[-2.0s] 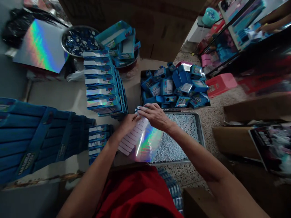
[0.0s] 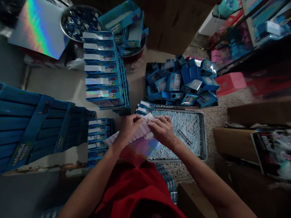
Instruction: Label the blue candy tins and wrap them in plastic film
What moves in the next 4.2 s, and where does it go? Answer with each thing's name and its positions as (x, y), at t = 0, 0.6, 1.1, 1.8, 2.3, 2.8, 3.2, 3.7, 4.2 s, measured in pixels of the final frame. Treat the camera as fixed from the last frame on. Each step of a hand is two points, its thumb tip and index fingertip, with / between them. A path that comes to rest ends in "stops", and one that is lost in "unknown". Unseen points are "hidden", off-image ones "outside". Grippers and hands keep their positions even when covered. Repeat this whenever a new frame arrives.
holographic label sheet: (138, 140) (138, 142) (138, 141) (139, 139) (135, 140) (135, 139) (132, 137) (136, 130) (137, 141)
holographic label strip: hidden hidden hidden hidden hidden hidden hidden (150, 125) (140, 146)
left hand: (142, 119)/(143, 121) (146, 121)/(147, 121) (146, 119)/(147, 120) (143, 119)/(144, 119) (142, 121)/(143, 122) (139, 119)/(140, 120) (138, 117)/(140, 119) (138, 114)/(139, 114) (121, 140)/(121, 133)
right hand: (151, 126)/(148, 125) (152, 121)/(146, 113) (154, 121)/(143, 109) (156, 116)/(150, 109) (148, 124)/(144, 112) (145, 117)/(141, 110) (146, 122)/(137, 117) (154, 129)/(154, 131) (145, 152)/(150, 156)

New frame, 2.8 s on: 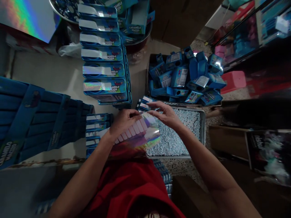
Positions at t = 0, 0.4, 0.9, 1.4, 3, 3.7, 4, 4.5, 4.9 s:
holographic label sheet: (135, 136) (133, 134) (137, 127) (139, 139) (128, 141) (135, 139) (146, 138) (147, 140) (147, 144)
holographic label strip: hidden hidden (153, 123) (145, 146) (90, 153) hidden hidden hidden hidden
left hand: (142, 116)/(142, 117) (141, 114)/(142, 116) (140, 110)/(141, 111) (123, 139)/(124, 131) (83, 155)/(89, 151) (102, 150)/(100, 145) (151, 131)/(147, 118) (159, 135)/(160, 129) (163, 138)/(162, 133)
right hand: (148, 114)/(145, 106) (149, 119)/(139, 114) (158, 127)/(158, 129) (151, 153)/(156, 157) (96, 150)/(101, 146) (147, 142)/(150, 140) (158, 126)/(158, 119) (169, 131)/(167, 129) (164, 135)/(161, 132)

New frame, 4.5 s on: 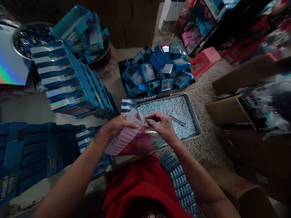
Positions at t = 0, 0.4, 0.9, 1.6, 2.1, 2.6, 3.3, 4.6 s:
holographic label sheet: (133, 136) (133, 138) (135, 137) (150, 153) (150, 153) (148, 153) (150, 149) (146, 137)
left hand: (139, 127)/(141, 122) (142, 128)/(143, 124) (141, 130)/(139, 129) (143, 139)/(143, 139) (143, 139)/(142, 139) (141, 139)/(142, 139) (141, 138)/(141, 137) (141, 134)/(140, 133)
right hand: (148, 120)/(146, 119) (145, 126)/(143, 124) (144, 126)/(143, 121) (144, 133)/(142, 134) (143, 131)/(142, 134) (143, 131)/(142, 133) (141, 129)/(141, 131) (139, 130)/(140, 127)

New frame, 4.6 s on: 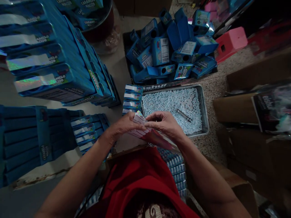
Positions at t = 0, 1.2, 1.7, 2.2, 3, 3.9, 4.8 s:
holographic label sheet: (151, 134) (143, 132) (143, 131) (145, 133) (147, 129) (147, 128) (147, 126)
left hand: (147, 131)/(144, 128) (147, 131)/(150, 124) (148, 131)/(149, 124) (147, 133)/(147, 125) (153, 112)/(153, 117) (149, 111)/(147, 118) (144, 110)/(143, 117)
right hand: (144, 126)/(145, 122) (155, 105)/(154, 107) (159, 100)/(156, 104) (154, 102)/(157, 107) (163, 106)/(164, 107) (161, 108)/(162, 109) (157, 107)/(156, 107)

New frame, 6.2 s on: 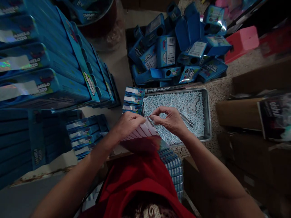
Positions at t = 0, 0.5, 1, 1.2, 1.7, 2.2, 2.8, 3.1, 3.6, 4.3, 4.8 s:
holographic label sheet: (143, 137) (145, 134) (146, 134) (146, 134) (144, 136) (140, 144) (116, 177) (134, 171) (156, 153) (142, 139) (143, 160)
left hand: (144, 118)/(138, 126) (146, 116)/(140, 126) (147, 115)/(140, 126) (147, 115)/(142, 126) (145, 118)/(145, 121) (128, 127)/(125, 128) (126, 155)/(125, 142) (82, 183)/(69, 163) (134, 151)/(125, 131) (127, 146)/(125, 137) (125, 153)/(126, 152)
right hand: (152, 117)/(152, 119) (153, 112)/(154, 113) (154, 109)/(156, 112) (156, 103)/(158, 106) (164, 117)/(165, 117) (128, 148)/(122, 144) (137, 159)/(137, 150) (168, 177)/(165, 162) (186, 148)/(188, 140) (171, 145)/(171, 137) (168, 144)/(166, 139)

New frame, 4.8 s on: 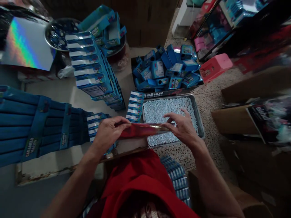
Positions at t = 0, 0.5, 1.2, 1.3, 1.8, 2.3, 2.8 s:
holographic label sheet: (143, 130) (138, 133) (143, 122) (137, 124) (138, 123) (126, 128) (126, 128)
holographic label strip: hidden hidden hidden hidden hidden (107, 153) (86, 158)
left hand: (132, 124)/(132, 125) (124, 125)/(119, 125) (125, 121)/(124, 114) (124, 120)/(123, 114) (121, 121)/(121, 115) (110, 117)/(113, 113) (79, 159)/(91, 150)
right hand: (160, 123)/(159, 119) (156, 126)/(158, 128) (153, 104)/(152, 103) (139, 110)/(136, 106) (129, 128)/(123, 126) (115, 147)/(112, 146) (87, 157)/(97, 155)

